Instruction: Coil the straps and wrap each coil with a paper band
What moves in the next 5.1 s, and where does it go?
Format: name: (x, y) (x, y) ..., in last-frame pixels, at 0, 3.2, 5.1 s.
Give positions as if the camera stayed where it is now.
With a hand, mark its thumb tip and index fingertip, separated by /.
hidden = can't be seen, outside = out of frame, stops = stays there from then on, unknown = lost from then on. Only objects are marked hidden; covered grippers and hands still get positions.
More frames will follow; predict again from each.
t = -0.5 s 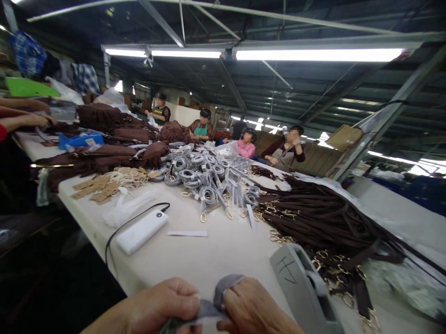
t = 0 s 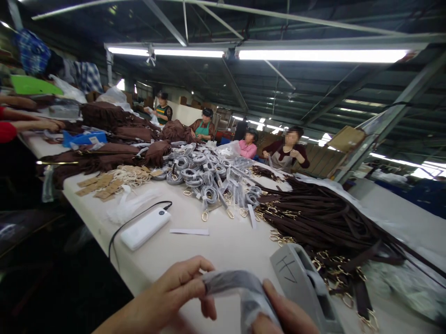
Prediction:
left hand: (212, 283)/(214, 296) (211, 304)/(219, 273) (239, 274)/(238, 295)
right hand: (261, 270)/outside (265, 273)/(254, 329) (270, 274)/(249, 313)

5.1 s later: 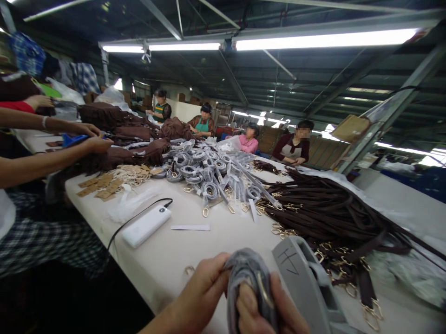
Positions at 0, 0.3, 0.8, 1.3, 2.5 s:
strap in clear plastic sleeve with gold clasps: (248, 282) (255, 249) (252, 259) (246, 253) (258, 259)
left hand: (237, 268)/(236, 288) (239, 269)/(243, 282) (226, 257)/(232, 256) (238, 279)/(239, 293) (251, 280)/(257, 262)
right hand: (267, 267)/(246, 306) (275, 249)/(245, 266) (271, 244)/(257, 267) (266, 247)/(245, 262) (281, 265)/(263, 285)

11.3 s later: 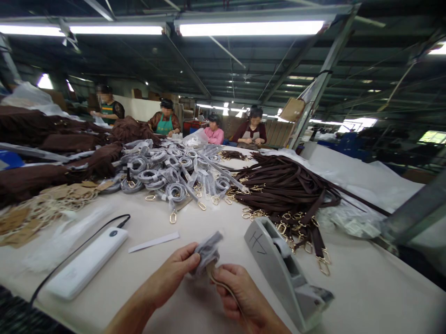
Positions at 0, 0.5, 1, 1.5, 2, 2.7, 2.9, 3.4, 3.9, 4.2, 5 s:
strap in clear plastic sleeve with gold clasps: (206, 254) (206, 257) (217, 259) (218, 258) (218, 259) (218, 268) (214, 269) (211, 267) (213, 266) stops
flat tan strip: (224, 287) (225, 286) (226, 299) (225, 290) (224, 290) hidden hidden hidden hidden hidden hidden
left hand: (205, 255)/(211, 257) (206, 251)/(212, 254) (214, 268)/(216, 273) (211, 271)/(214, 277) (210, 273)/(210, 280) (212, 289)/(217, 292) (217, 297)/(219, 298) (218, 296)/(219, 305) (218, 296)/(219, 302) (215, 292)/(222, 302) (221, 287)/(224, 280)
right hand: (211, 272)/(215, 280) (211, 264)/(215, 277) (209, 273)/(208, 270) (221, 276)/(224, 269) (228, 299)/(227, 274) (235, 293)/(228, 296) (231, 293)/(220, 298) (224, 304)/(219, 313) (226, 300)/(221, 309) (226, 295)/(222, 305) (226, 277)/(221, 264)

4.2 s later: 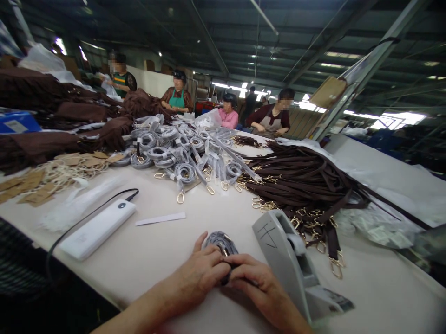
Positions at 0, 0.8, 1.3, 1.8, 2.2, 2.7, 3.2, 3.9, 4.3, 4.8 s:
strap in clear plastic sleeve with gold clasps: (221, 250) (222, 250) (225, 247) (227, 246) (229, 247) (229, 248) (229, 246) (231, 246) (230, 245) (232, 250)
left hand: (219, 275)/(226, 285) (226, 271)/(230, 266) (231, 269)/(236, 270) (228, 264)/(235, 269) (228, 263)/(238, 267) (232, 275)/(236, 270) (228, 262)/(236, 264) (229, 265)/(239, 263) (227, 267)/(237, 266) (226, 271)/(234, 272)
right hand: (231, 281)/(226, 289) (232, 262)/(227, 249) (239, 262)/(232, 264) (245, 263)/(237, 272) (247, 272)/(234, 275) (244, 272)/(239, 281) (250, 274)/(241, 278) (253, 254)/(241, 246) (244, 274)/(236, 263) (239, 292)/(234, 300)

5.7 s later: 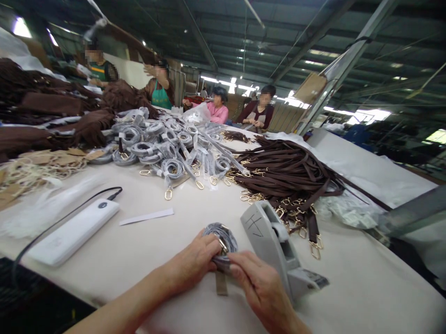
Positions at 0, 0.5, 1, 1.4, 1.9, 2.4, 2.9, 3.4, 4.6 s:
left hand: (213, 263)/(219, 264) (212, 264)/(220, 264) (215, 262)/(221, 260) (217, 263)/(222, 264) (217, 261)/(223, 265) (212, 265)/(222, 266) (217, 263)/(222, 275) (216, 267)/(220, 276) (216, 263)/(223, 260)
right hand: (231, 268)/(221, 261) (226, 244)/(224, 251) (225, 257)/(221, 261) (227, 270)/(219, 269) (227, 288)/(222, 280) (230, 279)/(221, 272) (232, 268)/(224, 271) (231, 273)/(224, 276) (231, 258)/(231, 259)

